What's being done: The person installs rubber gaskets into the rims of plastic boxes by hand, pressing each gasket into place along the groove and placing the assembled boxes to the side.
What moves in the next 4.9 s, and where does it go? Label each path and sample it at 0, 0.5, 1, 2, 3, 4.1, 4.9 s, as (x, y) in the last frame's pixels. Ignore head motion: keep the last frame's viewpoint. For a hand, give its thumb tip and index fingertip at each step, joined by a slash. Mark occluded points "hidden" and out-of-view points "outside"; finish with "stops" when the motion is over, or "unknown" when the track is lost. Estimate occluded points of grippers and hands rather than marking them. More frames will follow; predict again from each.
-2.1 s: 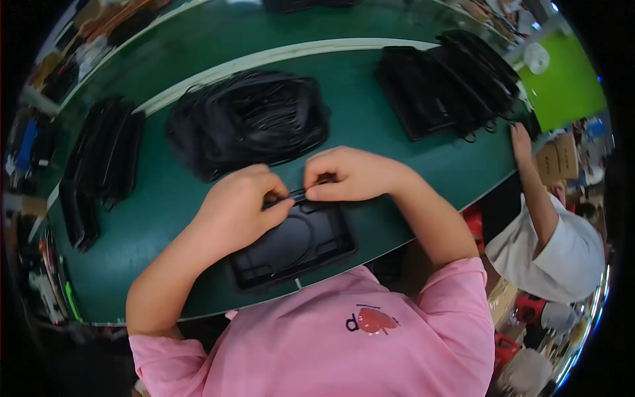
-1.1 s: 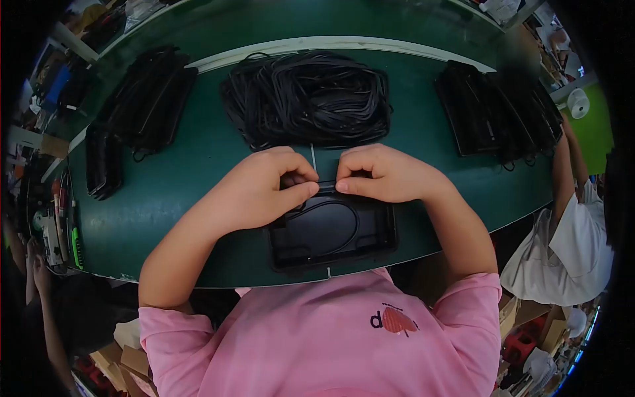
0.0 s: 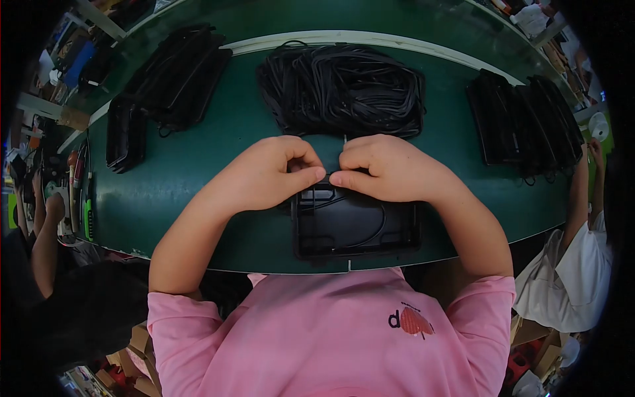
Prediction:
black plastic box with cable: (355, 219) (357, 216) (353, 213) (351, 214) (353, 213) (338, 226) (115, 119)
black rubber gasket: (328, 182) (362, 179) (360, 178) (358, 177) (355, 178) (326, 196) (116, 111)
left hand: (321, 176)/(314, 176) (331, 174)/(327, 162) (308, 282)/(298, 245) (305, 268)/(294, 238) (314, 266)/(320, 258) (331, 270)/(336, 199) (112, 125)/(82, 125)
right hand: (336, 186)/(356, 178) (417, 148)/(428, 163) (409, 262)/(425, 235) (396, 260)/(419, 233) (391, 265)/(390, 252) (341, 247)/(346, 193) (367, 232)/(372, 192)

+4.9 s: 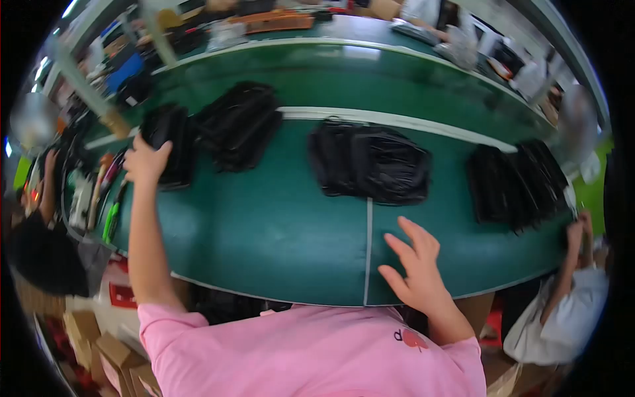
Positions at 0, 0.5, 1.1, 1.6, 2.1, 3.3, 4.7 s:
black plastic box with cable: hidden (533, 182) (408, 252) (380, 247) stops
black rubber gasket: hidden hidden hidden (403, 148) (399, 141) (403, 126) (400, 207)
left hand: (165, 145)/(135, 133) (165, 170)/(144, 158) (302, 187)/(309, 171) (360, 143)/(355, 138) (370, 138)/(369, 136) (340, 113)/(340, 103) (328, 210)/(331, 201)
right hand: (384, 270)/(391, 238) (530, 180)/(546, 171) (430, 281)/(432, 274) (432, 174)/(437, 166) (427, 159)/(430, 153) (453, 145)/(450, 138) (458, 218)/(461, 212)

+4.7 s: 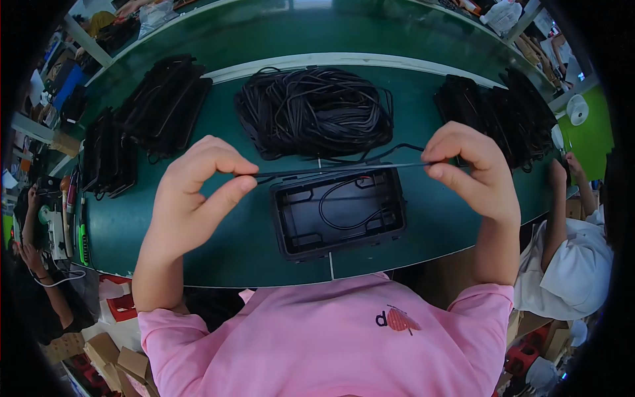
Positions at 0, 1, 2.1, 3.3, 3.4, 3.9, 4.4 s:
black rubber gasket: (341, 168) (336, 176) (336, 182) stops
left hand: (248, 187)/(248, 176) (277, 192)/(275, 185) (275, 190)/(279, 183) (282, 187)/(284, 187) (282, 187)/(284, 187) (274, 196)/(274, 185) (260, 241)/(277, 221)
right hand: (429, 172)/(433, 163) (389, 174)/(390, 162) (396, 167)/(391, 168) (395, 166)/(393, 171) (393, 168)/(392, 172) (398, 173)/(396, 170) (394, 249)/(400, 209)

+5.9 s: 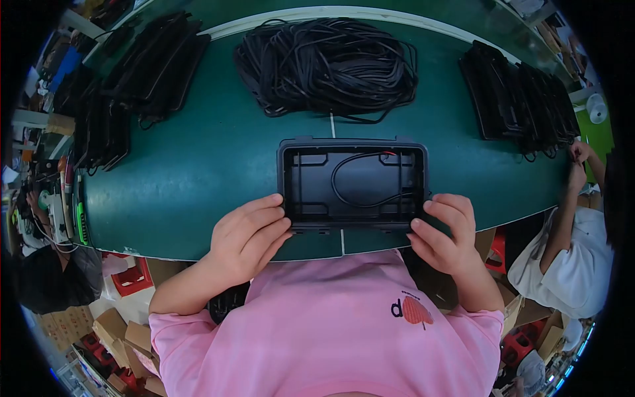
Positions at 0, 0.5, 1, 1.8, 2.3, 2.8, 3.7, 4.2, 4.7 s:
black plastic box with cable: (353, 185) (354, 184) (354, 185) (358, 180) (361, 176) (353, 179) (93, 116) (84, 115) (82, 118)
black rubber gasket: (353, 145) (352, 143) (353, 144) (363, 143) (362, 145) (357, 144) (90, 113) (79, 111) hidden
black plastic box with cable: (490, 92) (490, 92) (490, 92) (490, 92) (490, 92) (490, 92) (490, 92) (488, 104) (405, 210)
left hand: (286, 233)/(285, 220) (283, 230)/(282, 223) (280, 233)/(287, 226) (347, 197)/(348, 143) (345, 194)/(345, 133) (337, 235)/(351, 140) (77, 119)/(53, 108) (95, 108)/(78, 93) (302, 33)/(308, 20)
right hand: (412, 234)/(415, 224) (415, 234)/(415, 222) (415, 232)/(415, 223) (364, 196)/(377, 140) (370, 191)/(381, 134) (361, 197)/(370, 144) (431, 171)/(443, 138) (489, 133)/(496, 125) (434, 243)/(434, 240)

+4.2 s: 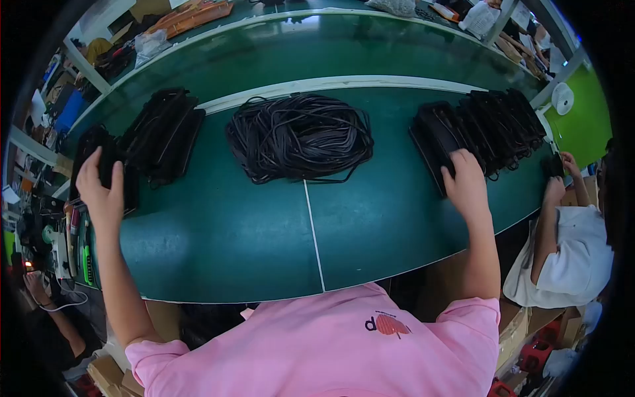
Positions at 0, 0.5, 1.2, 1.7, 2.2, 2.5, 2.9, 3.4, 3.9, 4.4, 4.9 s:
black plastic box with cable: (442, 142) (373, 248) (362, 237) (362, 237) (362, 237) (362, 237) (362, 237) (322, 245) stops
black rubber gasket: hidden (289, 99) (310, 111) (339, 133) (363, 219) (345, 231) (319, 219) stops
left hand: (113, 164)/(98, 148) (276, 113)/(280, 101) (284, 110)/(285, 103) (261, 138)/(264, 121) (306, 237)/(308, 234) (290, 241)/(288, 234) (261, 222)/(258, 219) (264, 220)/(261, 218) (264, 213)/(265, 210) (272, 218)/(271, 217) (262, 215)/(264, 214)
right hand: (445, 168)/(450, 158) (404, 272)/(402, 270) (376, 307)/(353, 301) (403, 149)/(400, 138) (411, 208)/(407, 206) (399, 220)/(396, 218) (378, 225)/(378, 217) (379, 213)/(384, 210) (376, 204)/(375, 204) (366, 209)/(366, 209) (375, 205)/(370, 212)

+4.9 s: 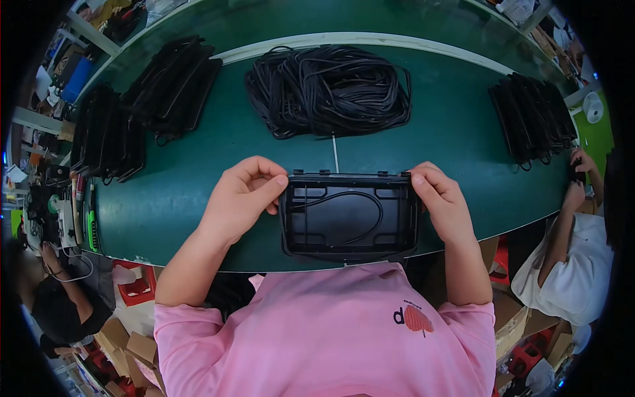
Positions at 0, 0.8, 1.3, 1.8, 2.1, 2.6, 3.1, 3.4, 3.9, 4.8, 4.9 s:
left hand: (284, 176)/(285, 175) (285, 179)/(281, 176) (295, 180)/(288, 178) (287, 174)/(290, 172) (282, 174)/(286, 171) (285, 181)/(289, 178) (268, 215)/(281, 203) (267, 215)/(281, 203) (267, 215)/(280, 203) (270, 212)/(279, 202) (269, 218)/(279, 205)
right hand: (412, 176)/(404, 182) (413, 174)/(409, 178) (407, 180)/(414, 183) (412, 178)/(410, 184) (426, 169)/(409, 180) (416, 185)/(408, 181) (430, 221)/(420, 201) (428, 222)/(419, 203) (431, 215)/(421, 197) (424, 203)/(413, 184) (430, 207)/(417, 189)

